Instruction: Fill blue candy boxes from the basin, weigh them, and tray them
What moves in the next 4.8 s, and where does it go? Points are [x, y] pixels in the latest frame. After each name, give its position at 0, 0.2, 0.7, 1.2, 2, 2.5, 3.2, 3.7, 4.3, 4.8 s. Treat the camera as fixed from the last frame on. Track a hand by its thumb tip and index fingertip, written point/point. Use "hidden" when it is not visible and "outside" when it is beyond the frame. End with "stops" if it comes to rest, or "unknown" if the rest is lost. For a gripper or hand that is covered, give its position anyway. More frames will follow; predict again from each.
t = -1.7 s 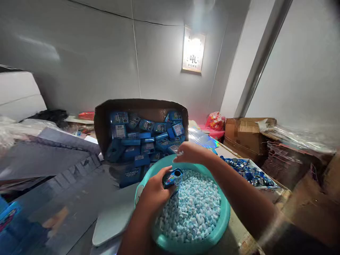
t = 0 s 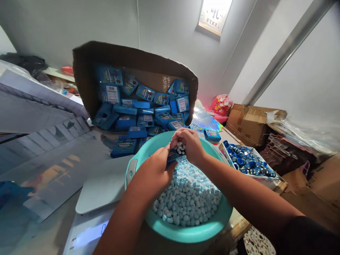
blue candy box: [172, 157] [173, 157] [170, 155] [165, 151] [162, 147] [94, 170] [101, 183] stops
left hand: [174, 162]/[175, 146] [173, 161]/[172, 143] [172, 157]/[168, 142] [167, 154]/[160, 141] [168, 152]/[153, 130] [96, 169]/[86, 147] [11, 170]/[43, 156] [21, 165]/[42, 156] [80, 184]/[91, 165] [107, 178]/[100, 163]
right hand: [177, 134]/[174, 139] [178, 133]/[175, 139] [172, 138]/[166, 140] [172, 144]/[161, 142] [174, 136]/[164, 138] [158, 181]/[153, 170] [165, 163]/[164, 165] [166, 157]/[167, 157] [113, 161]/[111, 165] [93, 160]/[97, 160]

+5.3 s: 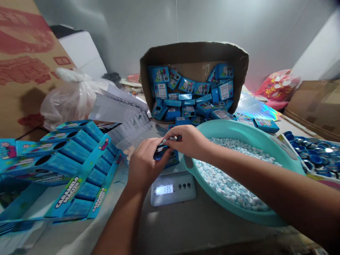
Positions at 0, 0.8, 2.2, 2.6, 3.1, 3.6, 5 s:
left hand: [170, 150]/[166, 141] [171, 153]/[167, 144] [169, 150]/[173, 141] [153, 142]/[156, 135] [161, 147]/[164, 139] [168, 150]/[169, 144] [148, 143]/[150, 133]
right hand: [166, 142]/[163, 143] [169, 146]/[166, 149] [206, 157]/[201, 155] [205, 145]/[199, 144] [179, 141]/[176, 142] [173, 145]/[168, 143] [202, 164]/[202, 159]

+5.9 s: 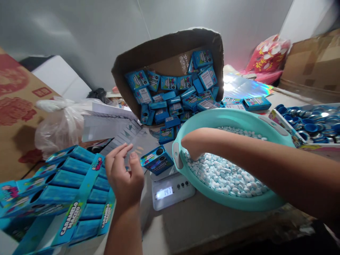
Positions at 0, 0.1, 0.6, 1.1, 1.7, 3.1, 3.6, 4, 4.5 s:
left hand: [134, 154]/[132, 145] [134, 154]/[132, 145] [137, 154]/[135, 145] [136, 155]/[135, 145] [137, 156]/[140, 149] [153, 156]/[155, 155] [150, 155]/[139, 141] [140, 155]/[131, 141] [140, 155]/[139, 146]
right hand: [198, 157]/[197, 155] [198, 157]/[197, 155] [199, 158]/[198, 156] [199, 158]/[198, 156] [183, 141]/[179, 140] [161, 148]/[158, 151] [158, 147]/[152, 149] [174, 184]/[173, 186] [174, 182]/[175, 183]

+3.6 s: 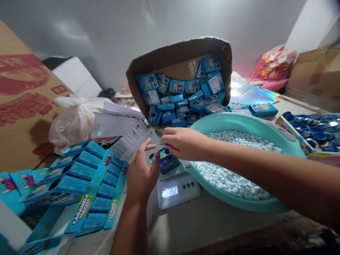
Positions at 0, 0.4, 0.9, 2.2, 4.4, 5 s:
left hand: [159, 153]/[149, 139] [150, 152]/[142, 139] [151, 153]/[150, 143] [140, 151]/[141, 143] [150, 153]/[150, 145] [151, 152]/[150, 144]
right hand: [168, 145]/[162, 147] [181, 183]/[180, 186] [180, 181]/[181, 183] [166, 141]/[160, 145] [181, 140]/[183, 143] [188, 140]/[186, 142]

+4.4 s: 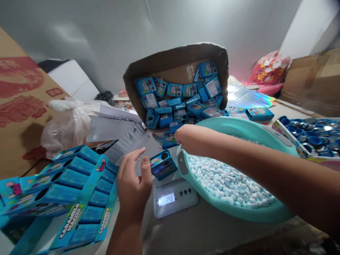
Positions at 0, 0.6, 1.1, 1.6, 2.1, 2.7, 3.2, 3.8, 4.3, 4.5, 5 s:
left hand: [146, 159]/[145, 150] [147, 158]/[146, 149] [147, 156]/[147, 150] [146, 156]/[147, 150] [147, 157]/[148, 151] [145, 158]/[147, 151] [147, 157]/[147, 151] [148, 158]/[149, 152] [157, 160]/[156, 154] [156, 159]/[153, 152] [150, 157]/[148, 151]
right hand: [178, 144]/[180, 148] [185, 145]/[183, 147] [199, 163]/[199, 159] [201, 164]/[204, 165] [195, 146]/[193, 148] [188, 140]/[187, 143] [198, 166]/[197, 156] [201, 158]/[202, 158] [164, 153]/[164, 152] [165, 152]/[165, 154] [199, 162]/[195, 162]

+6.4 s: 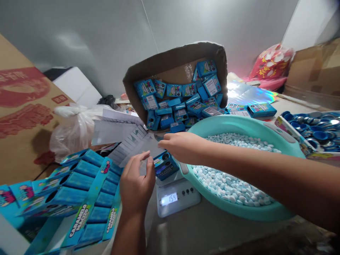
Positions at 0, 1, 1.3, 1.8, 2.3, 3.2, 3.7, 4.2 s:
blue candy box: [165, 166] [165, 166] [165, 166] [165, 166] [165, 166] [165, 166] [169, 153] [49, 224]
left hand: [152, 159]/[150, 153] [150, 159]/[149, 152] [151, 159]/[150, 153] [151, 159]/[151, 154] [152, 159]/[154, 160] [138, 164]/[144, 156] [183, 160]/[173, 148] [65, 204]/[63, 205]
right hand: [171, 148]/[165, 151] [196, 159]/[193, 158] [197, 161]/[194, 157] [198, 161]/[194, 157] [198, 161]/[195, 158] [200, 161]/[196, 159] unknown

